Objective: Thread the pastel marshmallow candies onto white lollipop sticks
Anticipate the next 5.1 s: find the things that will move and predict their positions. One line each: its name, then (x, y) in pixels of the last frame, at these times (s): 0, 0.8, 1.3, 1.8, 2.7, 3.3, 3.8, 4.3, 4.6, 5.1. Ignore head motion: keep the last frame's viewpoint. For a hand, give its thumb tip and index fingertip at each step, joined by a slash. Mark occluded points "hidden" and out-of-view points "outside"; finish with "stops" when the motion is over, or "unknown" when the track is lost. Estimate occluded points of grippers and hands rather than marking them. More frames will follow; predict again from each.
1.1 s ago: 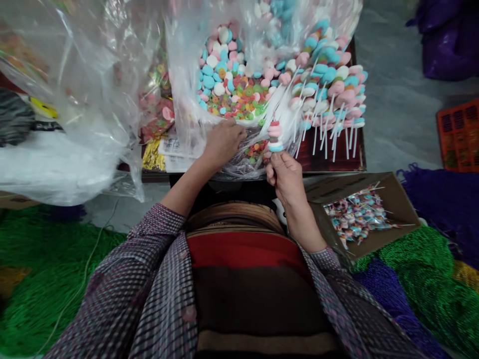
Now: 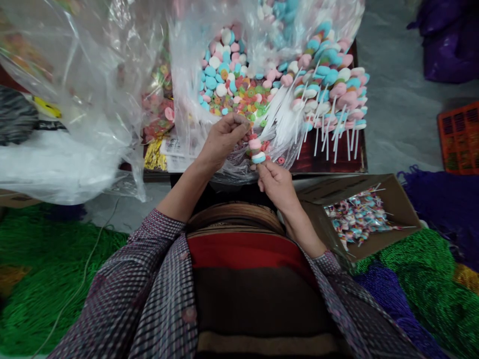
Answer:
white stick with pink and blue candies: (257, 152) (252, 151) (249, 153) (248, 154) (248, 150) (268, 139) (270, 138) (269, 140) (270, 142) (275, 108)
orange gummy ring: (249, 128) (242, 128) (242, 134) (243, 136) (241, 136) (265, 127) (269, 125) (267, 128) (267, 128) (274, 88)
left hand: (249, 122)/(245, 126) (237, 118)/(239, 127) (238, 116)/(251, 128) (238, 122)/(244, 129) (240, 123)/(245, 129) (242, 107)/(250, 109) (219, 95)/(223, 92) unknown
right hand: (256, 161)/(250, 173) (255, 160)/(249, 173) (248, 164)/(251, 181) (247, 164)/(250, 181) (248, 159)/(252, 169) (266, 147)/(261, 161) (270, 146)/(264, 159) (267, 150)/(261, 160) (267, 151)/(262, 162) (264, 120)/(266, 137)

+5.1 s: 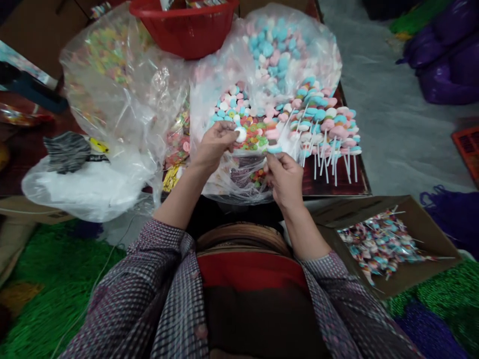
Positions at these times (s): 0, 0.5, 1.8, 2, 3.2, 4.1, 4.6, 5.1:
white stick with pink and blue candies: (273, 142) (262, 142) (260, 146) (259, 164) (253, 179) (248, 172) (284, 142) (334, 107)
orange gummy ring: (271, 128) (259, 127) (259, 133) (253, 151) (248, 167) hidden hidden hidden
blue and white marshmallow: (240, 134) (252, 158) (244, 159) (242, 156) (245, 159) (237, 157) (273, 125) (337, 90)
left hand: (237, 133)/(232, 128) (251, 153)/(244, 155) (248, 155)/(246, 157) (245, 153)/(245, 154) (245, 161)/(247, 154) (240, 155)/(238, 151) (232, 151)/(234, 140) (242, 160)/(242, 151)
right hand: (264, 151)/(268, 164) (255, 150)/(256, 159) (260, 156)/(255, 165) (261, 175)/(256, 184) (255, 188)/(249, 197) (252, 178)/(246, 186) (290, 156)/(286, 174) (333, 120)/(325, 128)

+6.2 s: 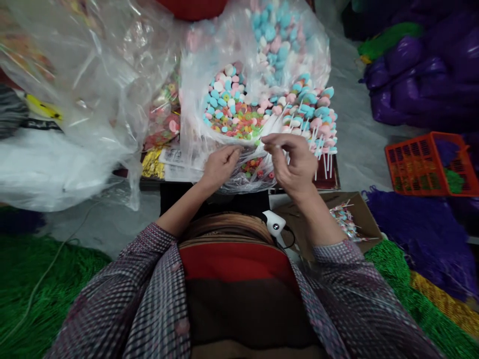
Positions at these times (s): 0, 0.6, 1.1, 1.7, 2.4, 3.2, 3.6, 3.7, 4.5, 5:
white lollipop stick: (251, 143) (265, 159) (268, 164) (260, 169) (269, 181) (267, 157) (261, 160) (261, 161) (252, 179) (254, 176)
blue and pink marshmallow: hidden hidden hidden hidden hidden (237, 140) (243, 150) (244, 150) (234, 145) (238, 146)
left hand: (240, 150)/(245, 150) (243, 147)/(250, 147) (246, 145)/(249, 150) (246, 143)/(247, 146) (206, 113)/(211, 112) (241, 135)/(235, 136) (245, 139)/(240, 149) (244, 140)/(239, 149) (235, 137)/(238, 139) (240, 147)/(242, 139)
right hand: (273, 144)/(264, 141) (292, 161)/(291, 159) (292, 167)/(287, 166) (256, 170)/(249, 173) (263, 165)/(256, 168) (254, 132)/(252, 142) (247, 138)/(247, 149) (248, 138)/(248, 149) (242, 168)/(233, 169) (243, 165)/(241, 179)

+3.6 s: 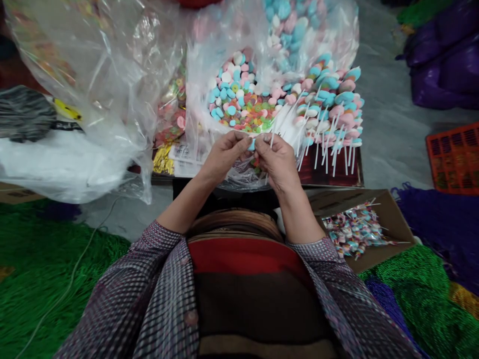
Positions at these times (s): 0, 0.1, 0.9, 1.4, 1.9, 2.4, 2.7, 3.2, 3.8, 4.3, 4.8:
white lollipop stick: (269, 156) (270, 156) (260, 176) (262, 173) (262, 174) (259, 169) (268, 157) (276, 153) (276, 156) (261, 159) (262, 163)
blue and pink marshmallow: (251, 145) (251, 145) (242, 140) (246, 140) (252, 147) (250, 146) (268, 148) (277, 149) (276, 151) (259, 153) (261, 156)
orange gummy ring: hidden hidden hidden hidden hidden hidden hidden hidden hidden (242, 119) (252, 127)
left hand: (252, 133)/(247, 143) (251, 134)/(247, 144) (242, 131)/(246, 133) (248, 141)/(251, 133) (252, 149)/(257, 143) (250, 152)/(257, 142) (241, 134)/(253, 130) (254, 118)/(255, 113) (238, 118)/(242, 117) (241, 120)/(242, 117) (249, 129)/(251, 124)
right hand: (255, 132)/(255, 143) (255, 132)/(256, 144) (249, 164)/(240, 165) (250, 161)/(248, 175) (251, 162)/(253, 178) (251, 161)/(252, 178) (260, 152)/(256, 164) (271, 152)/(262, 159) (271, 155)/(260, 160) (254, 157)/(244, 165) (256, 160)/(245, 168)

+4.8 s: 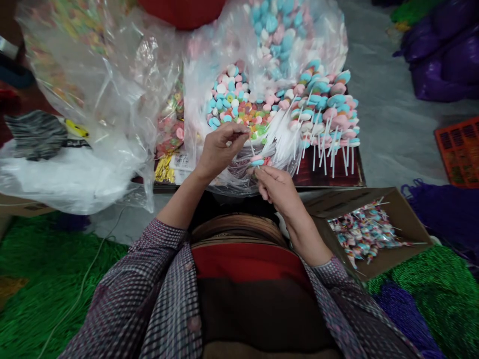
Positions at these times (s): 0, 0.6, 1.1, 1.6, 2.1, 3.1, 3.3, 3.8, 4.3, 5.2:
white lollipop stick: (259, 168) (267, 158) (286, 157) (282, 162) (276, 163) (263, 166) (261, 166) (267, 168) (273, 159) (274, 159)
blue and pink marshmallow: (257, 162) (267, 153) (286, 152) (282, 156) (275, 158) (261, 162) (260, 162) (266, 162) (274, 155) (274, 155)
orange gummy ring: (248, 134) (265, 144) (285, 143) (282, 148) (275, 150) (258, 155) (256, 156) (265, 152) (274, 148) (275, 149)
dark gummy ring: hidden hidden hidden hidden (232, 127) (247, 137) (249, 140) (261, 141) (274, 143) (276, 144)
left hand: (245, 135)/(246, 131) (243, 134)/(241, 138) (255, 158)/(255, 158) (238, 130)/(239, 132) (233, 133)/(232, 129) (245, 142)/(246, 134) (246, 143)/(248, 138) (260, 155)/(267, 154) (228, 122)/(227, 122) (227, 131)/(222, 133)
right hand: (252, 166)/(244, 174) (262, 157)/(253, 166) (279, 157)/(270, 164) (277, 160)/(268, 166) (271, 161)/(262, 168) (258, 168)/(252, 178) (256, 166)/(250, 178) (259, 161)/(260, 179) (268, 155)/(261, 163) (269, 157)/(260, 164)

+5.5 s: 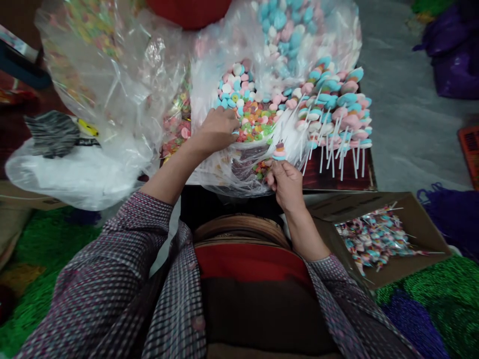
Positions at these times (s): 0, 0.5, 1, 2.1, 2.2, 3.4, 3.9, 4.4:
white lollipop stick: (278, 161) (278, 147) (272, 141) (259, 157) (257, 162) (257, 166) (262, 163) (291, 150)
blue and pink marshmallow: (278, 157) (278, 140) (272, 132) (258, 151) (255, 158) (255, 162) (260, 159) (291, 148)
orange gummy ring: (279, 149) (278, 132) (272, 123) (255, 144) (252, 152) (252, 156) (273, 148) (292, 141)
dark gummy ring: (280, 145) (278, 127) (272, 118) (254, 140) (250, 148) (251, 152) (273, 144) (293, 137)
blue marshmallow: hidden (244, 125) (257, 142) (244, 141) (242, 138) (246, 136) (254, 147) (295, 131)
left hand: (234, 138)/(235, 135) (241, 118)/(236, 122) (256, 143)/(252, 138) (243, 135)/(238, 127) (242, 134)/(236, 123) (246, 137)/(244, 133) (257, 147)/(256, 146) (248, 128)/(251, 123)
right hand: (272, 159)/(264, 165) (265, 144)/(262, 150) (256, 139)/(258, 141) (257, 157)/(248, 164) (254, 163)/(246, 171) (255, 165)/(249, 178) (255, 161)/(253, 175) (289, 149)/(277, 156)

